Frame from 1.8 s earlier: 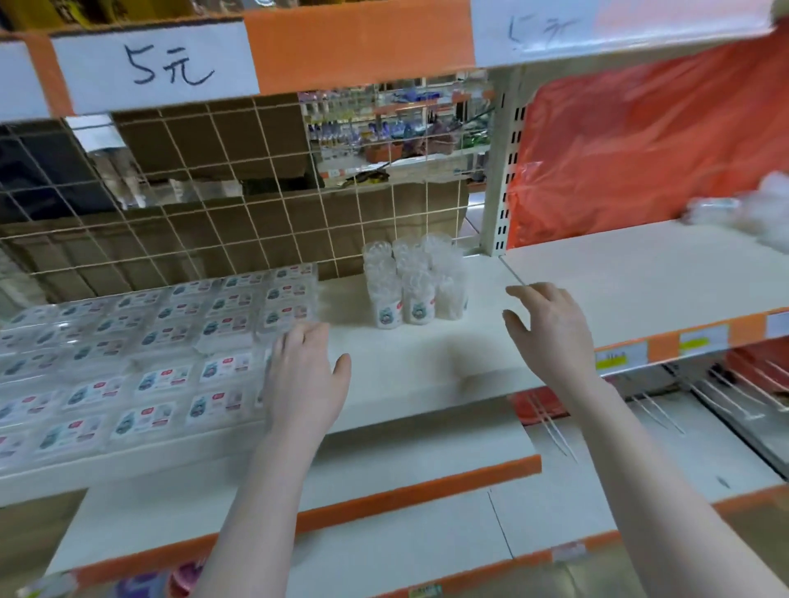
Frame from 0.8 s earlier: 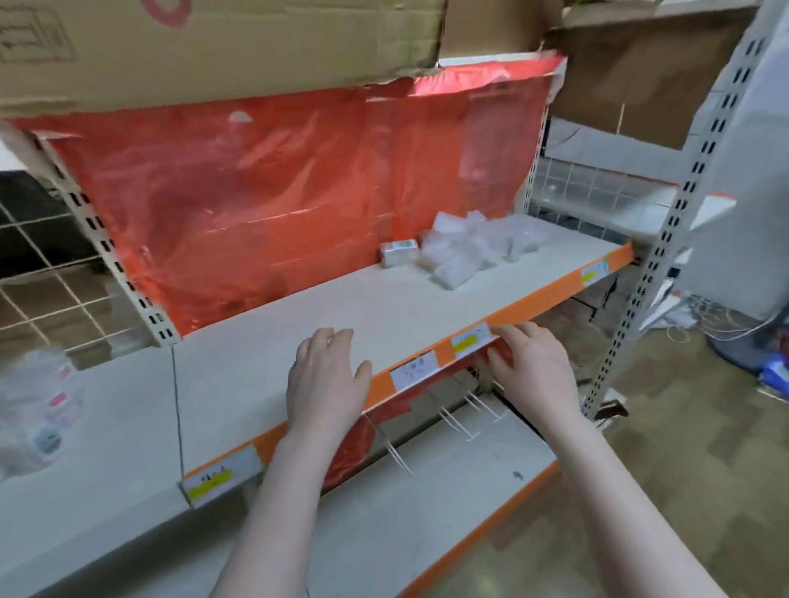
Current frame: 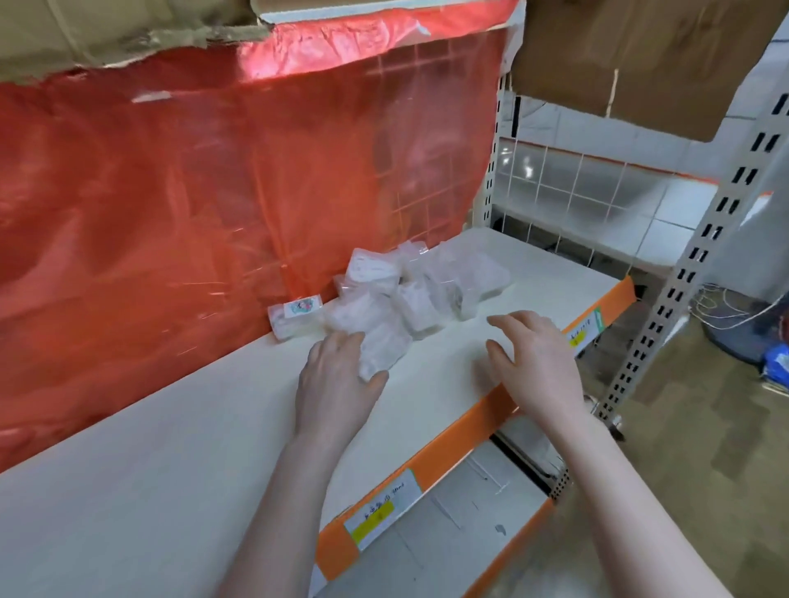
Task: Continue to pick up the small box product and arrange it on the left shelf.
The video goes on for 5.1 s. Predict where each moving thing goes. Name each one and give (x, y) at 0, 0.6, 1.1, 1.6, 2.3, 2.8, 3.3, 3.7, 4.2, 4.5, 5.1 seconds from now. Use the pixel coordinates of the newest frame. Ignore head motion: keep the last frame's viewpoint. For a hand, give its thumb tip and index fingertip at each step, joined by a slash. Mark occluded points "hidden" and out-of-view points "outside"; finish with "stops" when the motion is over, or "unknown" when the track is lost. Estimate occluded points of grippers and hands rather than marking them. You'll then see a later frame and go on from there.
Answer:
small clear floss-pick box: (383, 349) (382, 341) (365, 347) (365, 353) (360, 356) (366, 354) (379, 368) (376, 386) (244, 533) outside hidden
small clear floss-pick box: (420, 306) (420, 306) (420, 306) (410, 301) (410, 306) (409, 315) (423, 315) (436, 338) (345, 424) outside hidden
left hand: (380, 365)/(361, 328) (385, 364)/(365, 327) (361, 352)/(350, 327) (367, 353)/(349, 319) (369, 384)/(341, 334) (378, 359)/(356, 316) (401, 378)/(365, 338) (397, 397)/(355, 357) (274, 565)/(219, 486) outside unknown
right hand: (496, 343)/(493, 320) (468, 297)/(458, 282) (448, 296)/(440, 281) (404, 330)/(429, 307) (427, 319)/(424, 301) (445, 337)/(421, 301) (464, 345)/(436, 294) (464, 365)/(439, 318) (376, 452)/(342, 401) outside unknown

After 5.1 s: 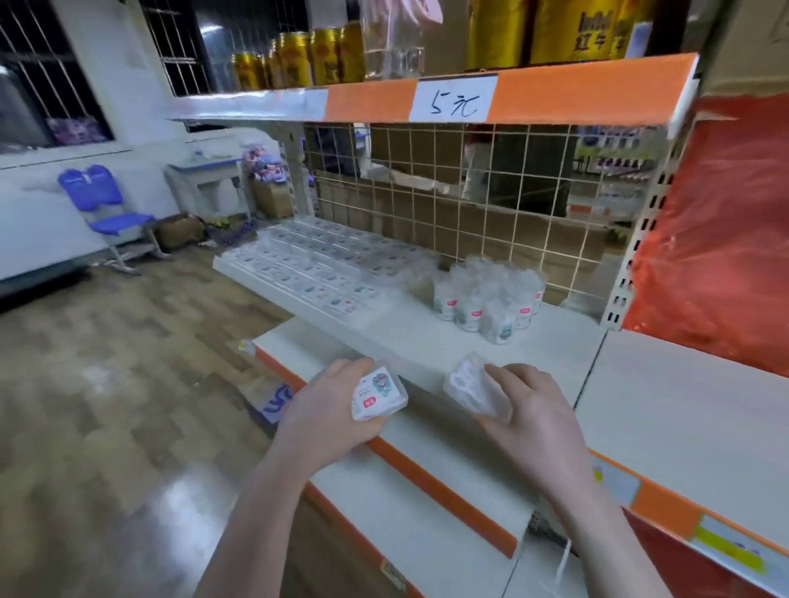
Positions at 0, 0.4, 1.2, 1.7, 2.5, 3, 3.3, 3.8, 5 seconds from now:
small clear floss-pick box: (377, 393) (293, 313) (190, 265) (194, 244) (221, 234) (222, 235) (224, 234) (222, 236) (246, 253)
small clear floss-pick box: (477, 388) (372, 308) (250, 257) (232, 237) (244, 237) (247, 235) stops
left hand: (387, 417)/(377, 358) (296, 324)/(290, 285) (190, 271)/(190, 248) (193, 250)/(195, 230) (217, 239)/(225, 219) (217, 238)/(226, 220) (220, 237)/(228, 218) (219, 238)/(228, 220) (251, 249)/(240, 243)
right hand: (482, 427)/(486, 379) (374, 331)/(381, 299) (247, 265)/(258, 245) (233, 232)/(233, 236) (250, 230)/(257, 227) (240, 241)/(264, 222) (243, 243)/(268, 230) (246, 246)/(267, 230) (303, 251)/(312, 240)

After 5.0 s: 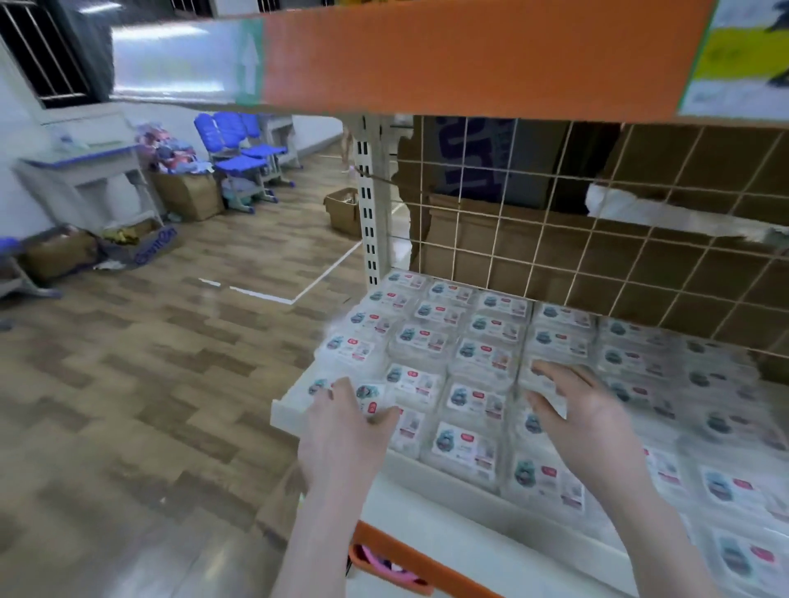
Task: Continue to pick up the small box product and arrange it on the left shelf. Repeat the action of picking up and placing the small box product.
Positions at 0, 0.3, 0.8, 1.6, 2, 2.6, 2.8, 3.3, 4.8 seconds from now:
small clear floss-pick box: (370, 399) (391, 390) (397, 408) (412, 382) (411, 374) (409, 371) (409, 371) (409, 371) hidden
left hand: (392, 396)/(346, 375) (419, 383)/(369, 378) (401, 445)/(383, 393) (430, 410)/(392, 377) (435, 419)/(399, 399) (426, 410)/(396, 385) (433, 408)/(406, 383) (481, 462)/(457, 422) unknown
right hand: (528, 394)/(532, 362) (544, 396)/(542, 367) (545, 370)/(541, 346) (547, 391)/(543, 370) (551, 398)/(547, 377) (574, 409)/(570, 383) (595, 422)/(595, 393) outside/(784, 568) unknown

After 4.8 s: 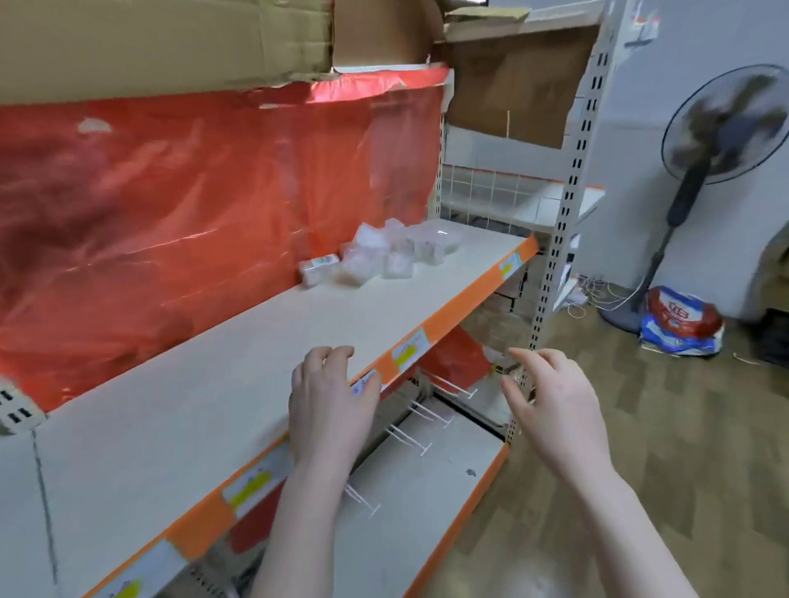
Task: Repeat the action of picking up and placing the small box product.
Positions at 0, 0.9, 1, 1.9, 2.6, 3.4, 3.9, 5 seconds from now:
small clear floss-pick box: hidden (440, 241) (440, 241) (450, 247) (443, 256) (471, 245) (517, 233) (522, 229)
left hand: (370, 367)/(349, 345) (403, 269)/(381, 263) (404, 269)/(381, 264) (404, 275)/(383, 271) (400, 276)/(378, 272) (410, 265)/(391, 257) (467, 235)/(458, 223) (481, 245)/(470, 238)
right hand: (506, 382)/(511, 355) (460, 244)/(454, 232) (453, 238)/(448, 227) (463, 240)/(452, 235) (447, 273)/(460, 257) (473, 250)/(473, 238) (516, 237)/(522, 222) (523, 234)/(527, 221)

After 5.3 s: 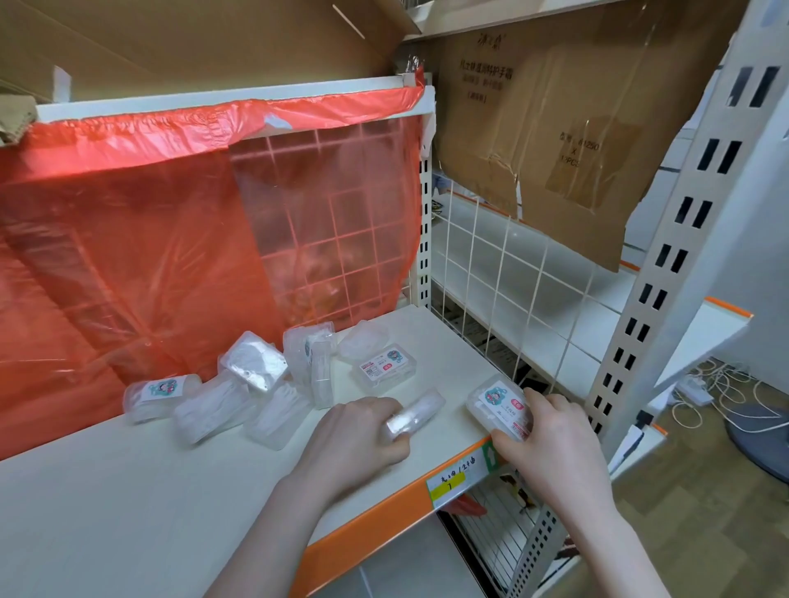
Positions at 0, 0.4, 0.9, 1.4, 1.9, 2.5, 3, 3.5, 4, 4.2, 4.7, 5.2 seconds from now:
small clear floss-pick box: (502, 407) (497, 411) (496, 411) (477, 408) (353, 464) outside hidden hidden hidden hidden hidden hidden
small clear floss-pick box: (413, 414) (402, 414) (403, 408) (384, 418) (190, 573) hidden hidden hidden hidden hidden hidden hidden
left hand: (402, 432)/(399, 421) (394, 407)/(401, 374) (415, 429)/(385, 369) (385, 436)/(364, 392) (202, 596)/(179, 511) unknown
right hand: (497, 423)/(520, 388) (493, 428)/(514, 397) (489, 424)/(512, 385) (477, 429)/(494, 392) (356, 490)/(367, 433) outside unknown

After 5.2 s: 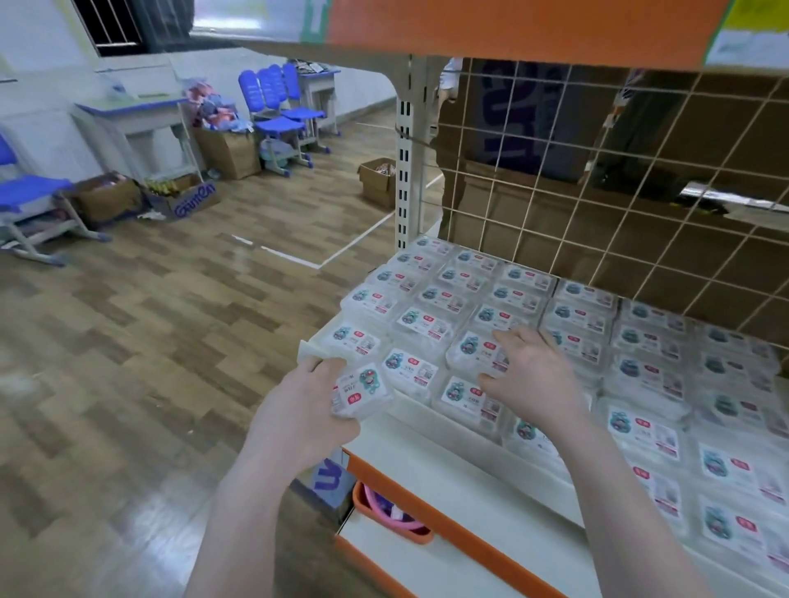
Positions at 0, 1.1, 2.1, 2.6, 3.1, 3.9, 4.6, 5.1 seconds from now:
small clear floss-pick box: (359, 391) (409, 425) (598, 417) (620, 429) (620, 405) (597, 392) (589, 388) (605, 406)
left hand: (352, 412)/(345, 355) (413, 444)/(390, 394) (617, 436)/(539, 400) (617, 457)/(568, 398) (634, 414)/(568, 383) (612, 399)/(549, 356) (602, 401)/(542, 358) (645, 481)/(604, 429)
right hand: (479, 368)/(490, 327) (571, 419)/(571, 388) (774, 401)/(746, 371) (756, 404)/(727, 369) (768, 408)/(740, 380) (750, 401)/(723, 375) (767, 411)/(748, 389) outside

